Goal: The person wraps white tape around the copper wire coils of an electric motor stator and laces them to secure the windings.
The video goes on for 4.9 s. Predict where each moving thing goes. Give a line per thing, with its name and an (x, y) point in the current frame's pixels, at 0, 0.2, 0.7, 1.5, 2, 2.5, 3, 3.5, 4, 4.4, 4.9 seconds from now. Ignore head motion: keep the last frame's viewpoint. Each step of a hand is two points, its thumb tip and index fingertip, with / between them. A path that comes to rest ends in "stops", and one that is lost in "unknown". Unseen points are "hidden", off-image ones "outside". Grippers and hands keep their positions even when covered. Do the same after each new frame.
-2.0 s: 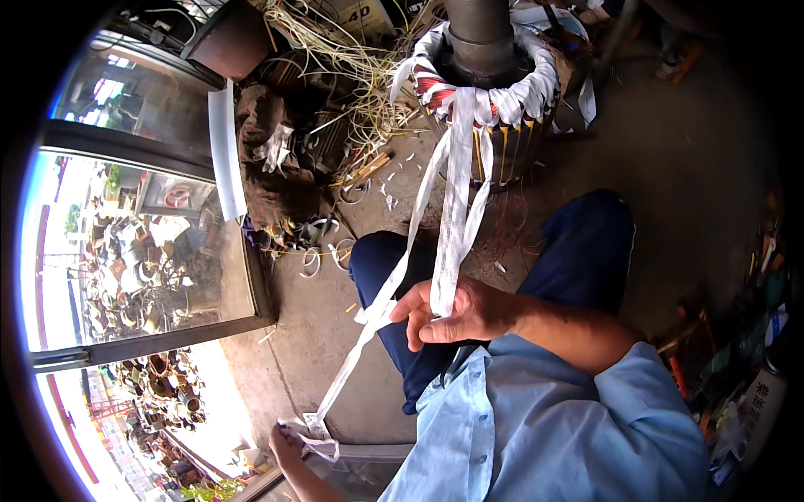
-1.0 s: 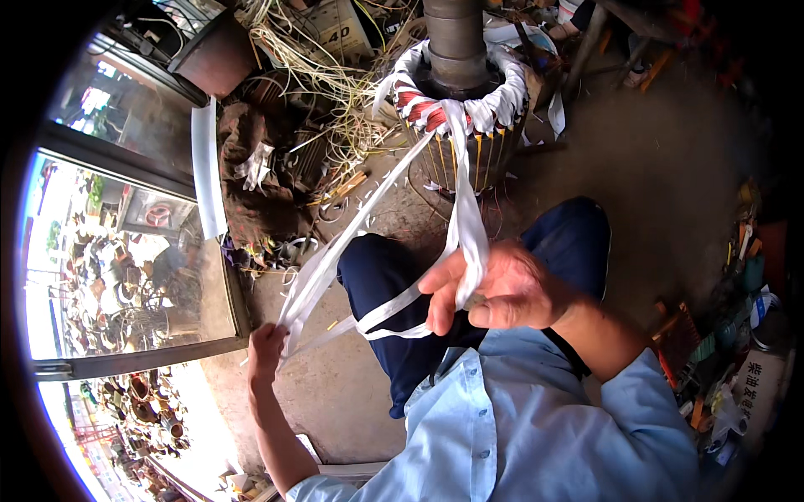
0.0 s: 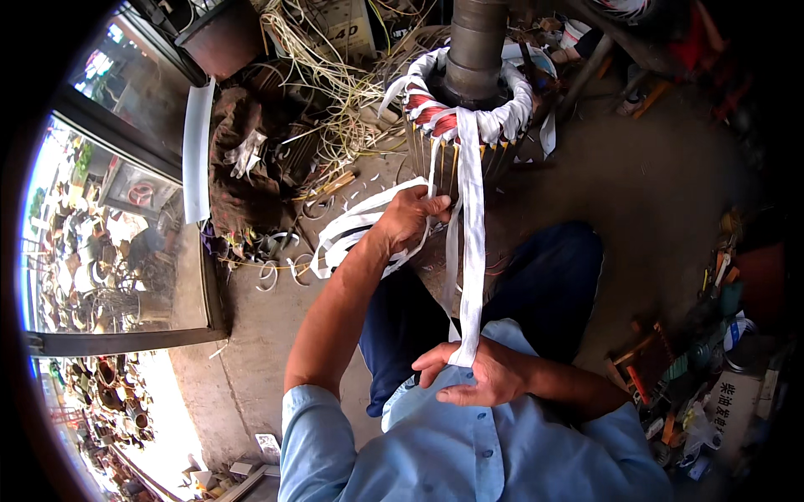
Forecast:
long white binding tape: (471, 238) (478, 244) (339, 260) (355, 266) (356, 269) (355, 274) (357, 285) (365, 282) (378, 326) (404, 326) (413, 329)
left hand: (445, 195)/(437, 202) (386, 215)/(391, 228) (270, 377)/(277, 381) (282, 409)/(287, 410) (279, 420)/(285, 421) (278, 429)/(284, 430) (277, 441)/(281, 441) (266, 467)/(270, 471) (283, 465)/(283, 469) (271, 374)/(276, 372) (345, 244)/(344, 218)
right hand: (443, 400)/(420, 366) (457, 410)/(420, 372) (449, 37)/(406, 47) (466, 65)/(464, 63) (449, 91)/(437, 84) (458, 87)/(438, 73) (456, 91)/(447, 77) (457, 96)/(456, 82) (412, 301)/(419, 299) (449, 335)/(439, 311) (435, 295)/(427, 294)

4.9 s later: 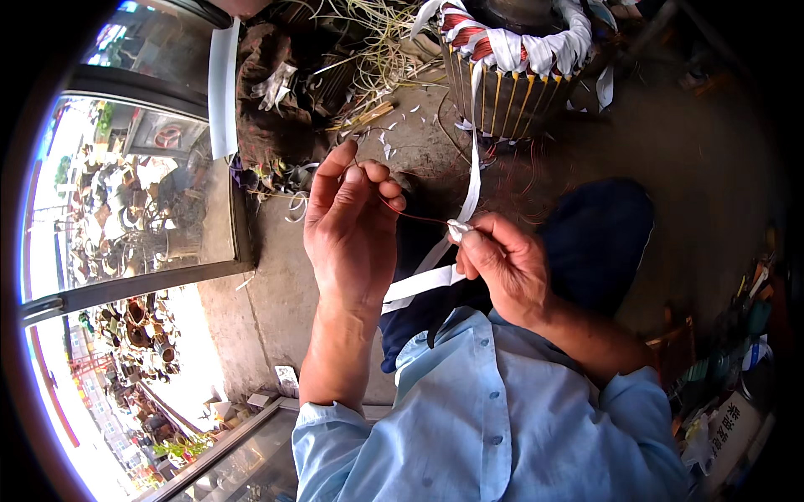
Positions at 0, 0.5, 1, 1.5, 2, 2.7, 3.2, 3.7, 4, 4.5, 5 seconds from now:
long white binding tape: (430, 279) (442, 255) (485, 243) (534, 175) (556, 106) (555, 109) (553, 110) (556, 111) (560, 117) stops
thin copper lacing wire: (410, 216) (437, 186) (499, 216) outside outside (533, 24) (534, 21) (533, 22) (539, 17) outside (524, 19)
left hand: (353, 173)/(355, 143) (396, 177)/(384, 152) (463, 225)/(477, 204) (492, 95)/(495, 104) (543, 110)/(538, 112) (547, 122)/(540, 126) (546, 129)/(540, 130) (549, 129)/(543, 130) (546, 131)/(542, 131) stops
right hand: (459, 242)/(451, 238) (470, 216)/(471, 214) (522, 218)/(531, 208) (622, 27)/(625, 21) (588, 10)/(591, 3) (561, 30)/(567, 31) (555, 18)/(562, 20) (558, 26)/(563, 24) (562, 17)/(572, 23) (552, 17)/(559, 15) (546, 21)/(553, 18)

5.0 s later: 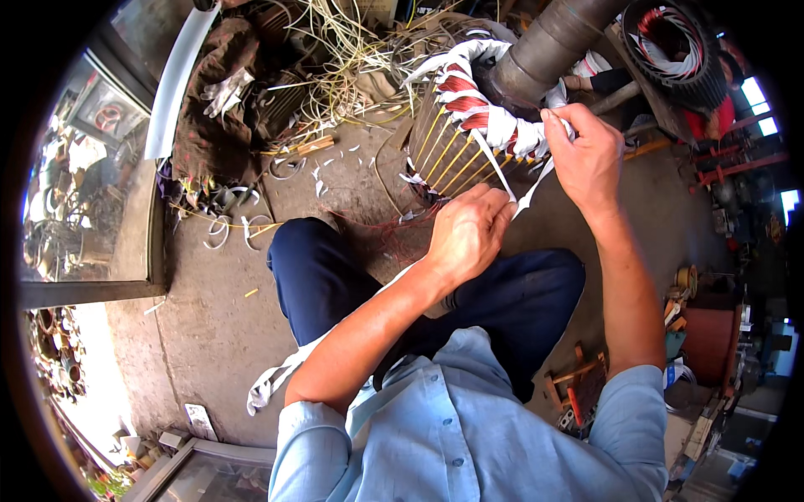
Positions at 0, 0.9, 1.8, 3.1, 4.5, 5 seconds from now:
long white binding tape: (525, 201) (523, 201) (437, 233) (340, 222) (348, 239) (459, 236)
left hand: (510, 211)/(506, 207) (509, 210)/(503, 209) (452, 153)/(460, 138) (151, 435)/(151, 428) (176, 375)/(184, 385) (445, 156)/(437, 164)
right hand: (547, 115)/(553, 113) (549, 128)/(554, 129) (502, 102)/(504, 104) (461, 245)/(471, 196) (418, 297)/(404, 272) (434, 340)/(432, 302)

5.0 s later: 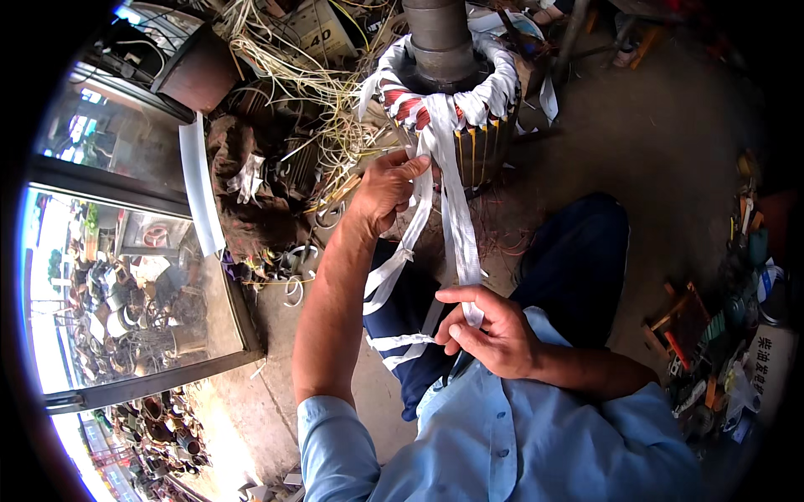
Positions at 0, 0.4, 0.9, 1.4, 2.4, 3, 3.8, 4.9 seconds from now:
long white binding tape: (455, 226) (352, 223) (385, 247) (482, 235) (364, 249) (371, 241) (390, 217) (380, 224)
left hand: (421, 160)/(421, 169) (276, 343)/(280, 351) (282, 392)/(288, 397) (407, 174)/(419, 186) (336, 349)/(343, 360) (342, 344)/(349, 355) stops
right hand: (454, 329)/(441, 295) (445, 285)/(434, 234) (454, 266)/(455, 208) (493, 332)/(479, 292) (472, 2)/outside (505, 139)/(502, 147) (559, 120)/(558, 112) (476, 51)/(447, 29)

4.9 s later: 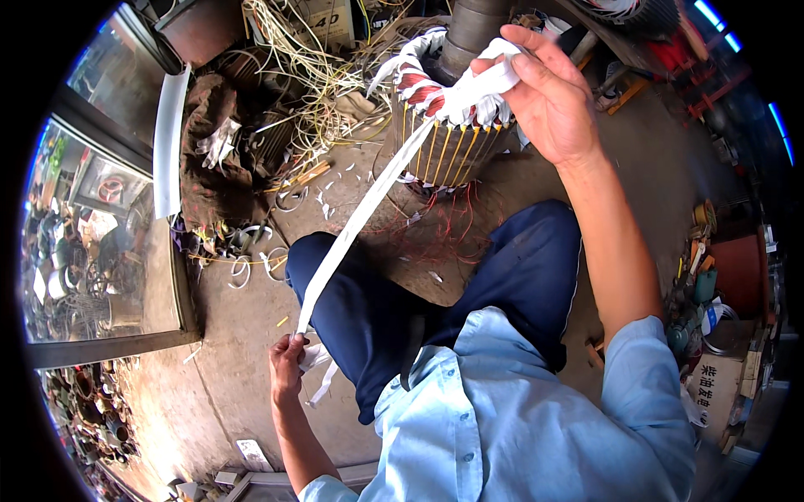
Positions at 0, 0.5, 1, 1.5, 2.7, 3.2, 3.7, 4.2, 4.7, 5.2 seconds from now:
long white binding tape: (374, 196) (357, 224) (350, 237) (344, 259) (361, 245) (406, 316) (460, 268) (447, 220) (471, 202) (457, 205)
thin copper lacing wire: hidden hidden hidden hidden (342, 306) (393, 246) (453, 232) (513, 73) (493, 55) (468, 95)
left hand: (298, 334)/(306, 344) (278, 367)/(285, 375) (278, 400)/(284, 406) (266, 430)/(273, 436) (295, 264)/(279, 215) (360, 245)/(334, 203) (409, 245)/(423, 228) (414, 187)/(385, 163) (449, 239)/(447, 230) (446, 244)/(444, 235)
right hand: (523, 56)/(502, 33) (454, 39)/(437, 25) (439, 73)/(434, 60) (443, 91)/(452, 89) (400, 288)/(388, 248) (434, 254)/(422, 263) (494, 234)/(495, 225) (541, 110)/(550, 103) (513, 80)/(519, 78) (481, 109)/(491, 111)

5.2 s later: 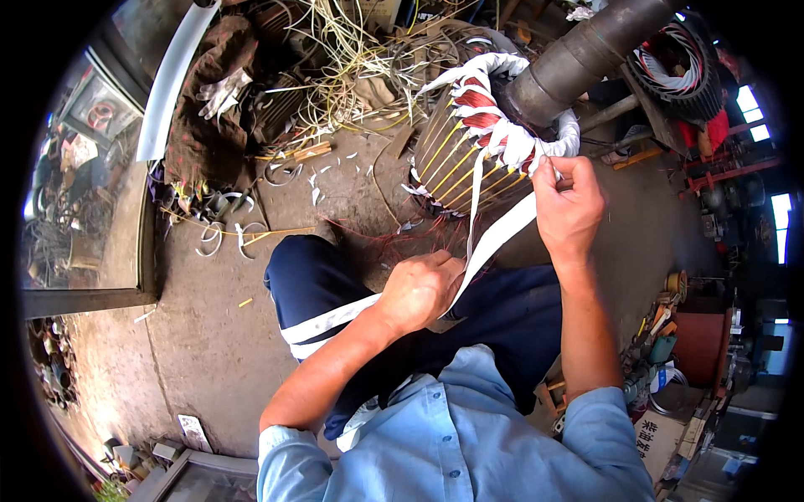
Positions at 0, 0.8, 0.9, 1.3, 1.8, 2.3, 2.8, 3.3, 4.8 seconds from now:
long white binding tape: (484, 248) (441, 205) (447, 198) (430, 201) (406, 225) (352, 257) (466, 247) (449, 226) (328, 182)
left hand: (456, 281)/(457, 271) (425, 179)/(423, 149) (434, 164)/(430, 133) (446, 127)/(448, 128) (283, 184)/(297, 205) (124, 415)/(125, 411) (351, 146)/(364, 128) (264, 218)/(261, 236) (182, 279)/(182, 290)
right hand: (542, 160)/(551, 166) (535, 119)/(542, 128) (526, 116)/(535, 124) (521, 101)/(523, 87) (530, 143)/(523, 120) (504, 192)/(494, 166) (426, 389)/(397, 372) (465, 364)/(435, 343) (450, 335)/(420, 314)

